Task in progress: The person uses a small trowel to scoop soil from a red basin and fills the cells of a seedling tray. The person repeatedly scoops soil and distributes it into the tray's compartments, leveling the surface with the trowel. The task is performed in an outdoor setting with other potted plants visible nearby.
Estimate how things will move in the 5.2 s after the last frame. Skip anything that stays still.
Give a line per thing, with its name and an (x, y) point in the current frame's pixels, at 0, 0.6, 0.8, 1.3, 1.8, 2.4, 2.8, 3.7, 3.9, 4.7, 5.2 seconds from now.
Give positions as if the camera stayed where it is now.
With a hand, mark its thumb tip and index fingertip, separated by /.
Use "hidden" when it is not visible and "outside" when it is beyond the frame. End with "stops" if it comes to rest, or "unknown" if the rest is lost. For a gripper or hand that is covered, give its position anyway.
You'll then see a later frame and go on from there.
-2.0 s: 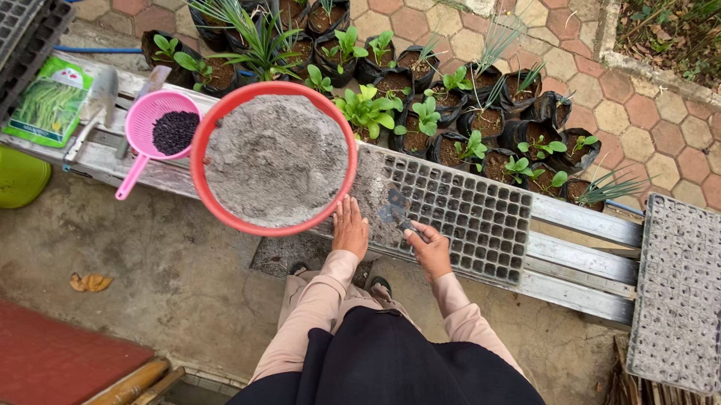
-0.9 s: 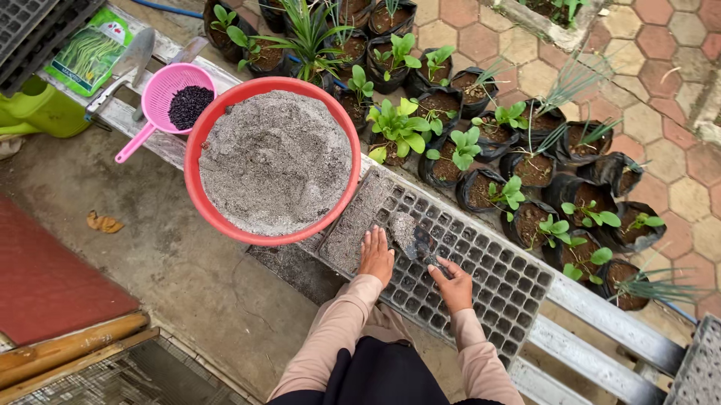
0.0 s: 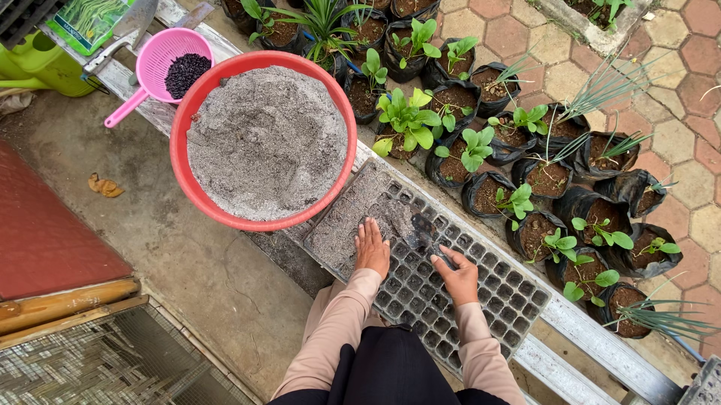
small dark metal trowel: (426, 237) (431, 239) (431, 238) (429, 238) (420, 222) (429, 233) (435, 234) (433, 234) (428, 236) (419, 258) (415, 259)
left hand: (386, 241)/(371, 219) (397, 230)/(377, 206) (408, 245)/(396, 220) (385, 245)/(371, 222) (392, 229)/(375, 205) (399, 222)/(380, 198) (402, 228)/(380, 205) (390, 244)/(375, 221) (403, 260)/(390, 233) (373, 245)/(351, 224) (388, 253)/(376, 226)
right hand: (434, 259)/(440, 247) (439, 263)/(445, 252) (440, 263)/(447, 253) (438, 263)/(445, 252) (430, 243)/(437, 229) (438, 262)/(446, 252) (444, 263)/(451, 255) (442, 264)/(449, 255) (440, 268)/(446, 258) (432, 290)/(437, 279) (428, 288)/(433, 276)

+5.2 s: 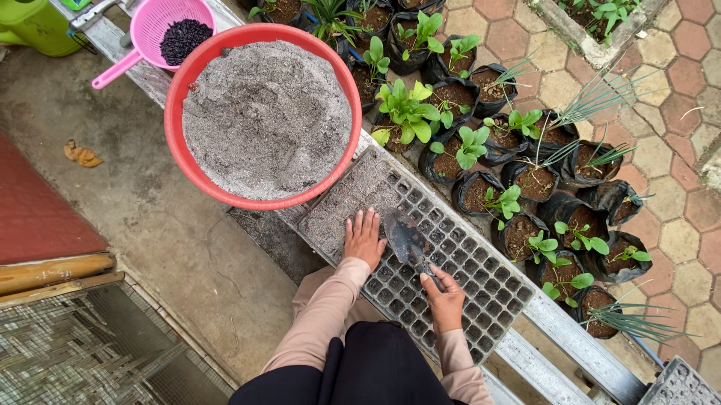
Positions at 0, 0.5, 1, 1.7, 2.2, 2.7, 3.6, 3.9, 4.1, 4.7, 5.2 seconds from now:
small dark metal trowel: (412, 247) (404, 244) (393, 246) (325, 235) (320, 203) (313, 175) (296, 172) (337, 211) (376, 245) (390, 255) (401, 248)
left hand: (385, 240)/(375, 213) (383, 251)/(370, 225) (339, 236)/(327, 206) (308, 234)/(297, 205) (296, 212)/(285, 187) (281, 187)/(277, 163) (275, 164)/(268, 135) (311, 193)/(309, 162) (342, 224)/(342, 194) (368, 245)/(366, 218) (373, 237)/(367, 207)
right hand: (423, 277)/(429, 266) (415, 275)/(420, 266) (400, 278)/(407, 265) (337, 268)/(344, 257) (328, 228)/(334, 220) (315, 193)/(328, 190) (301, 197)/(310, 191) (339, 242)/(349, 235) (375, 276)/(385, 269) (391, 278)/(402, 272) (400, 276)/(408, 269)

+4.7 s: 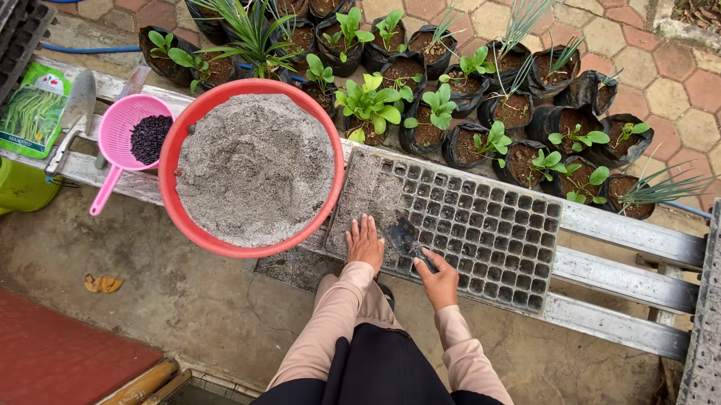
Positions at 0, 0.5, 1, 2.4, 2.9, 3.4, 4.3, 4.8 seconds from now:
small dark metal trowel: (406, 240) (412, 229) (434, 235) (435, 248) (435, 245) (424, 239) (309, 207) (307, 187)
left hand: (382, 241)/(368, 217) (383, 231)/(364, 208) (403, 228)/(390, 202) (404, 217)/(389, 192) (409, 257)/(401, 231) (375, 260)/(363, 234) (281, 220)/(267, 198) (268, 213)/(257, 190)
right hand: (416, 260)/(423, 249) (424, 253)/(427, 244) (446, 265)/(448, 257) (444, 282)/(451, 272) (445, 280)/(450, 271) (440, 274)/(438, 262) (322, 228)/(328, 218) (313, 211)/(325, 202)

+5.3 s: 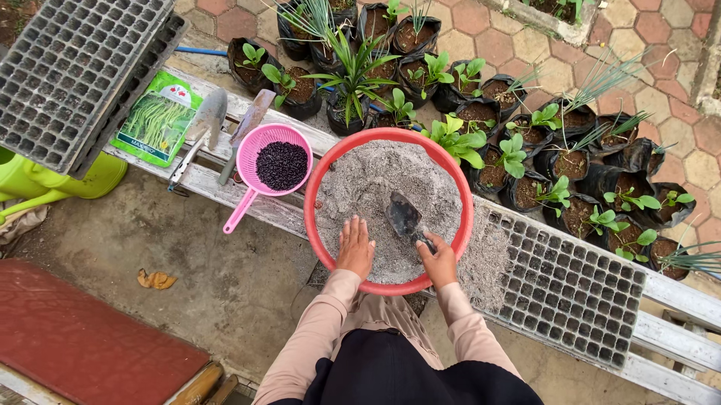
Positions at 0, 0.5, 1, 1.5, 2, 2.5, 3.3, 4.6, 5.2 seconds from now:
small dark metal trowel: (408, 220) (387, 238) (430, 254) (522, 267) (522, 244) (538, 235) (537, 265) (434, 261) (396, 243)
left hand: (373, 243)/(362, 220) (366, 245)/(356, 224) (403, 240)/(392, 213) (487, 267)/(484, 238) (486, 245)/(474, 220) (484, 240)/(471, 216) (503, 251)/(495, 226) (398, 257)/(387, 235) (362, 243)/(355, 221)
right hand: (418, 244)/(423, 235) (399, 252)/(401, 245) (450, 279)/(447, 269) (535, 291)/(534, 284) (538, 264)/(540, 254) (552, 253)/(553, 242) (553, 297)/(555, 288) (456, 286)/(450, 278) (407, 261)/(411, 253)

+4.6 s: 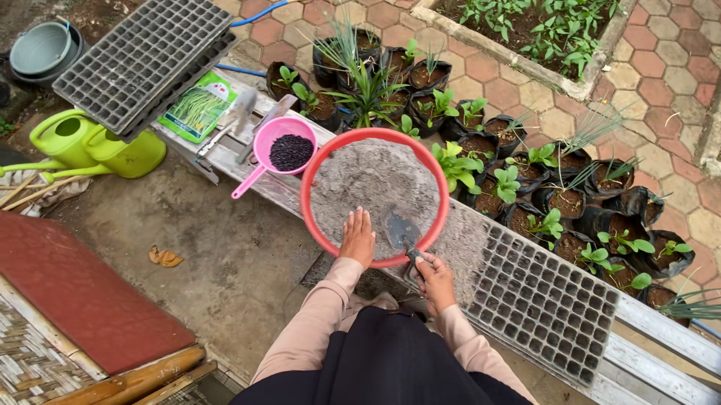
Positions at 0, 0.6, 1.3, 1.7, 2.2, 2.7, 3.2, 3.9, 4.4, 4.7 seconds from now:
small dark metal trowel: (403, 236) (375, 223) (360, 221) (370, 224) (461, 255) (504, 264) (509, 253) (515, 262) (508, 254) (511, 257)
left hand: (373, 234)/(365, 212) (344, 219)/(340, 199) (334, 210)/(331, 190) (345, 203)/(341, 181) (426, 229)/(426, 203) (472, 250)/(470, 226) (468, 246)/(466, 224) (487, 249)/(485, 227) (476, 248)/(466, 225) (480, 250)/(473, 227)
right hand: (419, 260)/(417, 256) (382, 240)/(388, 236) (368, 234)/(373, 231) (384, 243)/(385, 240) (470, 283)/(472, 278) (510, 286)/(512, 281) (514, 272)/(519, 267) (519, 285)/(524, 280) (512, 276)/(518, 272) (514, 282)/(520, 277)

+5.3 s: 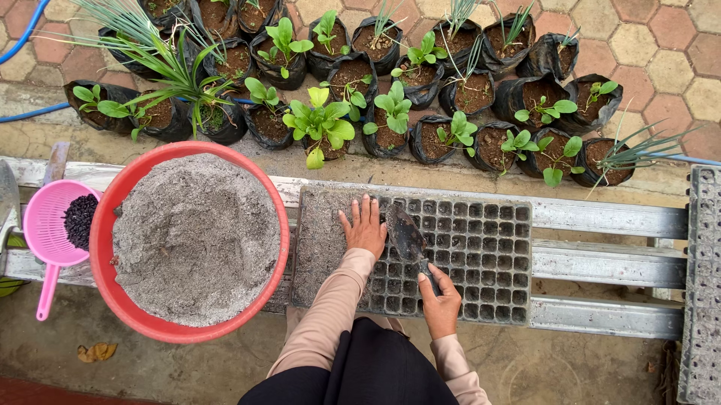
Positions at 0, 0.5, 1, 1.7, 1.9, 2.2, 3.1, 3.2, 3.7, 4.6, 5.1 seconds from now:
small dark metal trowel: (411, 243) (404, 249) (320, 250) (257, 278) (254, 269) (234, 255) (227, 257) (237, 263) (238, 268) (395, 283) (393, 282)
left hand: (384, 225)/(373, 200) (377, 263)/(366, 236) (303, 266)/(280, 243) (235, 286)/(211, 269) (220, 283)/(202, 262) (206, 278)/(189, 255) (202, 276)/(185, 253) (205, 275)/(188, 252) (208, 273)/(190, 250) (353, 277)/(342, 248) (368, 274)/(357, 248)
right hand: (421, 277)/(428, 265) (419, 287)/(423, 275) (339, 285)/(346, 265) (280, 298)/(284, 282) (272, 290)/(281, 275) (246, 284)/(258, 267) (240, 278)/(249, 266) (249, 284)/(259, 269) (249, 281)/(261, 268) (405, 320)/(412, 307) (401, 313)/(410, 299)

